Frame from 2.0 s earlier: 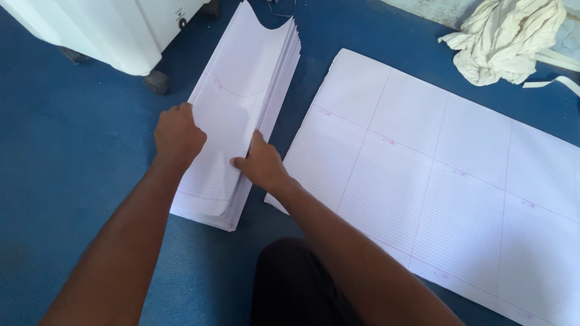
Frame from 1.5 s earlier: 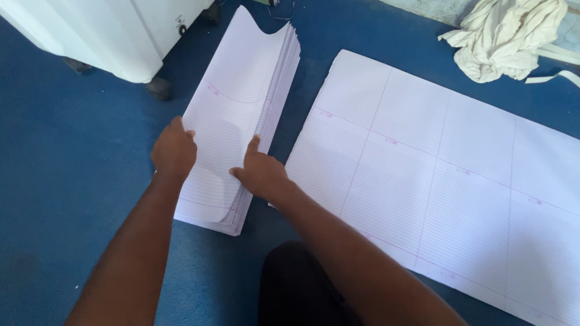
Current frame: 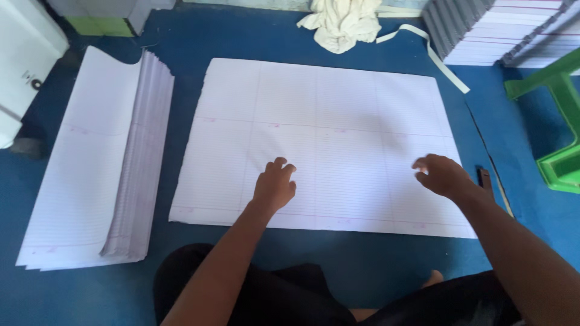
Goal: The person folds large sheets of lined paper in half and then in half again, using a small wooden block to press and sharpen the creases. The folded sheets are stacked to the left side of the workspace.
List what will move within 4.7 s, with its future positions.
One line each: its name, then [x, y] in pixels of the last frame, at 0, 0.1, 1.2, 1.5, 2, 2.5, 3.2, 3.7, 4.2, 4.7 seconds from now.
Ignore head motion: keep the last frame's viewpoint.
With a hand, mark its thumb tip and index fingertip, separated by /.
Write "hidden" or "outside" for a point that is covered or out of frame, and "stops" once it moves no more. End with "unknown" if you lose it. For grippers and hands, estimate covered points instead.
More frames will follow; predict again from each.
bunch of large lined paper sheets: [317, 140] [317, 140] [315, 149] [315, 148] [320, 148] [321, 148] [329, 147] [324, 149] stops
left hand: [292, 183]/[292, 169] [304, 187]/[305, 174] [344, 205]/[346, 191] [347, 205]/[349, 189] [347, 200]/[346, 194] [444, 204]/[430, 190] [453, 166]/[444, 169] [445, 151]/[436, 154] [474, 151]/[435, 146] [470, 154]/[435, 146]
right hand: [419, 175]/[417, 168] [439, 184]/[439, 178] [464, 207]/[472, 206] [467, 208]/[472, 205] [475, 205]/[474, 213] [489, 230]/[484, 244] [486, 240]/[498, 244] [484, 248]/[485, 244] stops

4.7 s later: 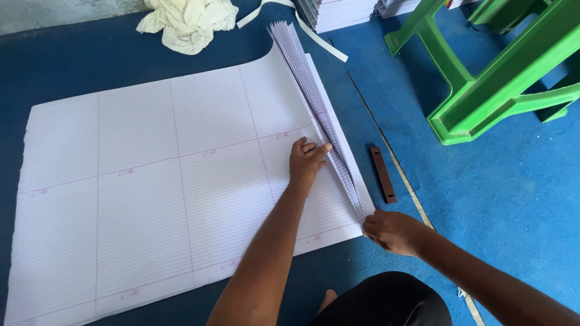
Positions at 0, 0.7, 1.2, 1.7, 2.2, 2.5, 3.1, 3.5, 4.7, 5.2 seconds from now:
left hand: [330, 145]/[304, 139] [327, 146]/[327, 150] [333, 148]/[320, 142] [321, 156]/[322, 137] [336, 146]/[321, 140] [335, 147]/[321, 139] [331, 147]/[324, 139] [332, 155]/[312, 128] [330, 146]/[323, 140] [320, 149]/[320, 154]

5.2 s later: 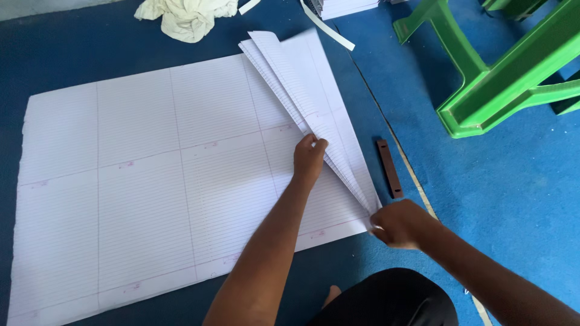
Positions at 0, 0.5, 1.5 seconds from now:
left hand: [326, 143]/[326, 148] [318, 143]/[317, 150] [315, 179]/[319, 176]
right hand: [371, 233]/[382, 230] [335, 150]/[343, 155] [355, 163]/[359, 145]

